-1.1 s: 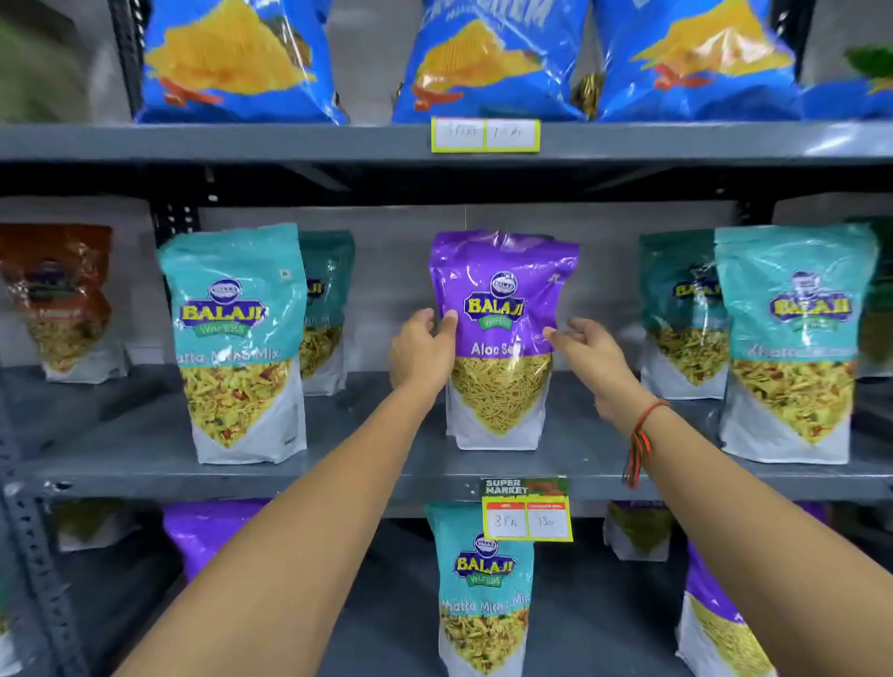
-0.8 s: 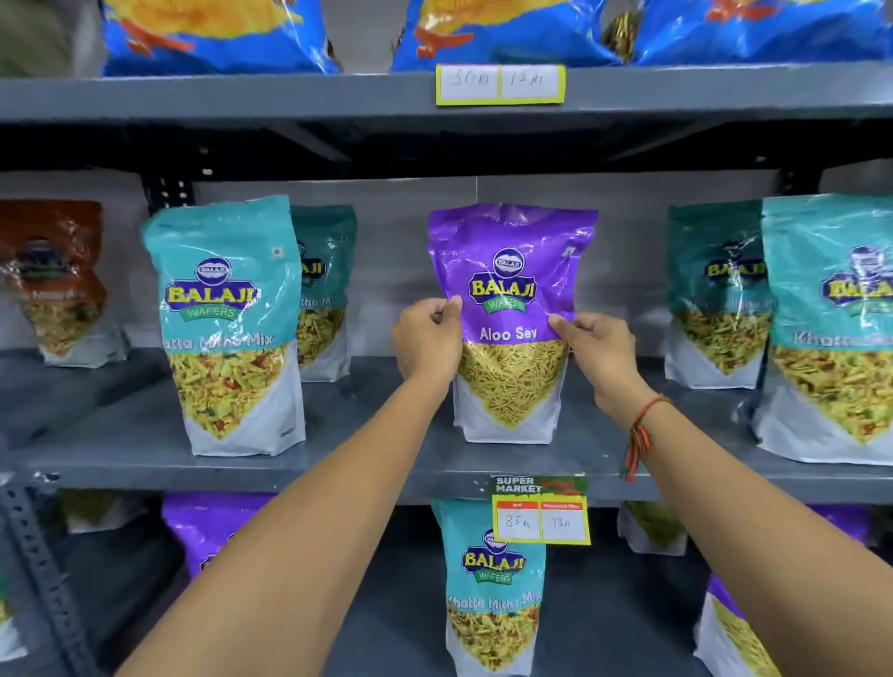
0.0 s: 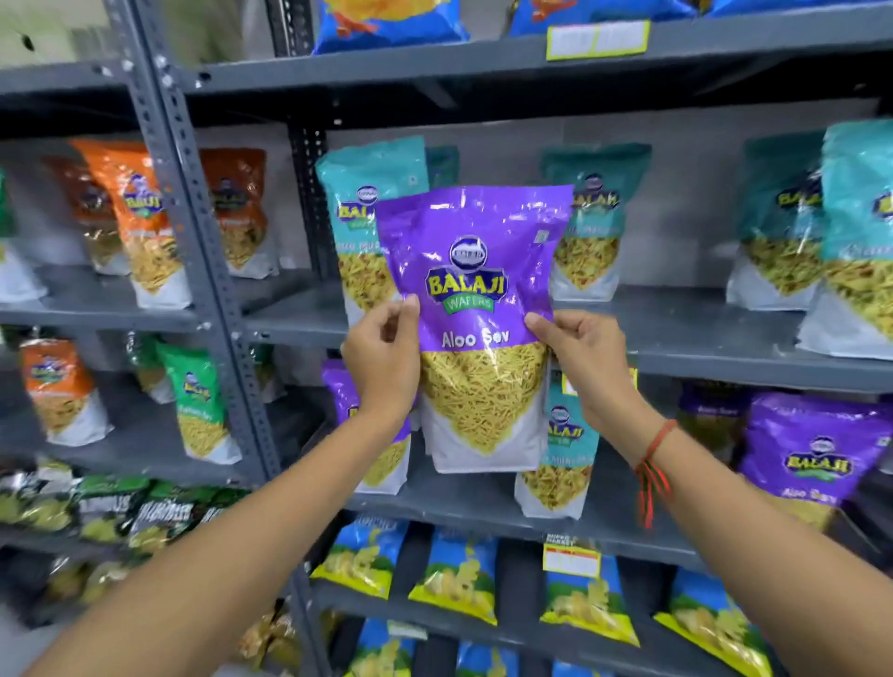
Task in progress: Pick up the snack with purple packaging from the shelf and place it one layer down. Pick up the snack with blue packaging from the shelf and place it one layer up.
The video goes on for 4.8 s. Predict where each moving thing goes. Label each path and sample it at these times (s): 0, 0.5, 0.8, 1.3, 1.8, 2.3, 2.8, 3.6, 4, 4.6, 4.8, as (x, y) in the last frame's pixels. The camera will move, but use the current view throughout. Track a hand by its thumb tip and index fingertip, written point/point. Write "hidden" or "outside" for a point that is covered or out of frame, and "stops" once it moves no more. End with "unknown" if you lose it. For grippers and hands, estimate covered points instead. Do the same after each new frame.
purple Balaji Aloo Sev pouch: (477, 329) (452, 448) (452, 435) (454, 426) (471, 415) stops
teal Balaji Khatta Mitha Mix pouch: (562, 449) (562, 449) (562, 449) (562, 449) (557, 445) (561, 477) (566, 414) (559, 251) (556, 254) (593, 249) (594, 247)
left hand: (410, 300)/(419, 319) (406, 435)/(411, 454) (415, 430)/(419, 442) (421, 421)/(415, 421) (536, 433)/(524, 456) (526, 462)/(520, 488) (514, 388)/(514, 413) (521, 214)/(519, 223) (540, 330)/(518, 313) (579, 320)/(550, 306) (570, 317)/(542, 298)
right hand: (528, 319)/(519, 323) (482, 442)/(482, 452) (478, 438)/(479, 445) (486, 437)/(494, 433) (587, 447)/(596, 448) (599, 470)/(599, 488) (623, 390)/(620, 410) (605, 230)/(599, 247) (567, 329)/(578, 300) (603, 328)/(610, 297) (601, 314)/(636, 279)

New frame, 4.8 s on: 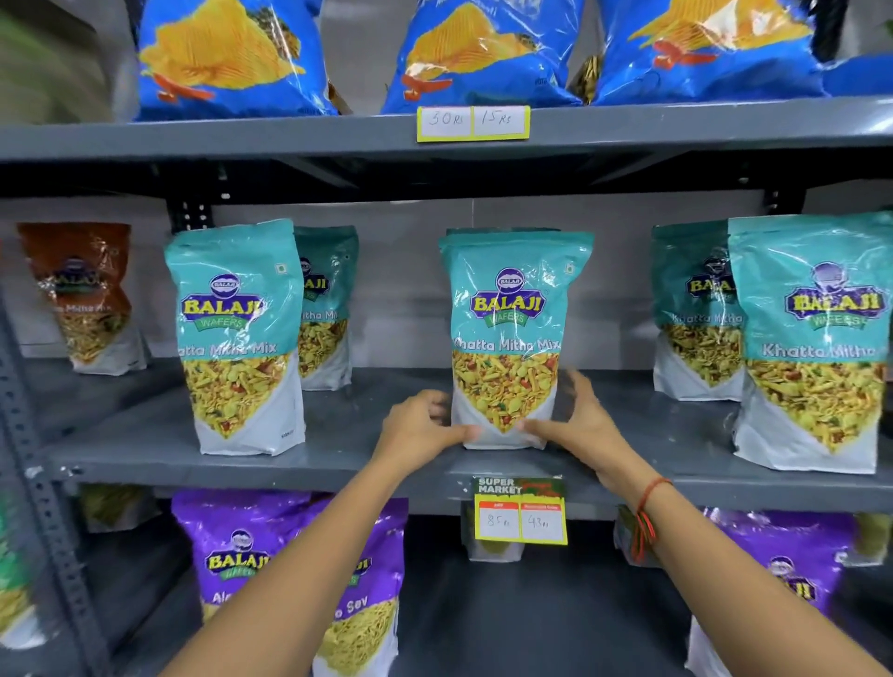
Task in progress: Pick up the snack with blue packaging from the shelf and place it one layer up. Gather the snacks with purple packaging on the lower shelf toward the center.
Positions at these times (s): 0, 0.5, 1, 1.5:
purple Balaji Aloo Sev pouch: (363, 592) (363, 592) (349, 586) (430, 578)
left hand: (481, 431)/(451, 403) (333, 472)/(306, 461) outside/(314, 647) (425, 645)/(397, 622)
right hand: (516, 428)/(556, 376) (362, 500)/(388, 449) (373, 676)/(385, 636) (455, 661)/(462, 616)

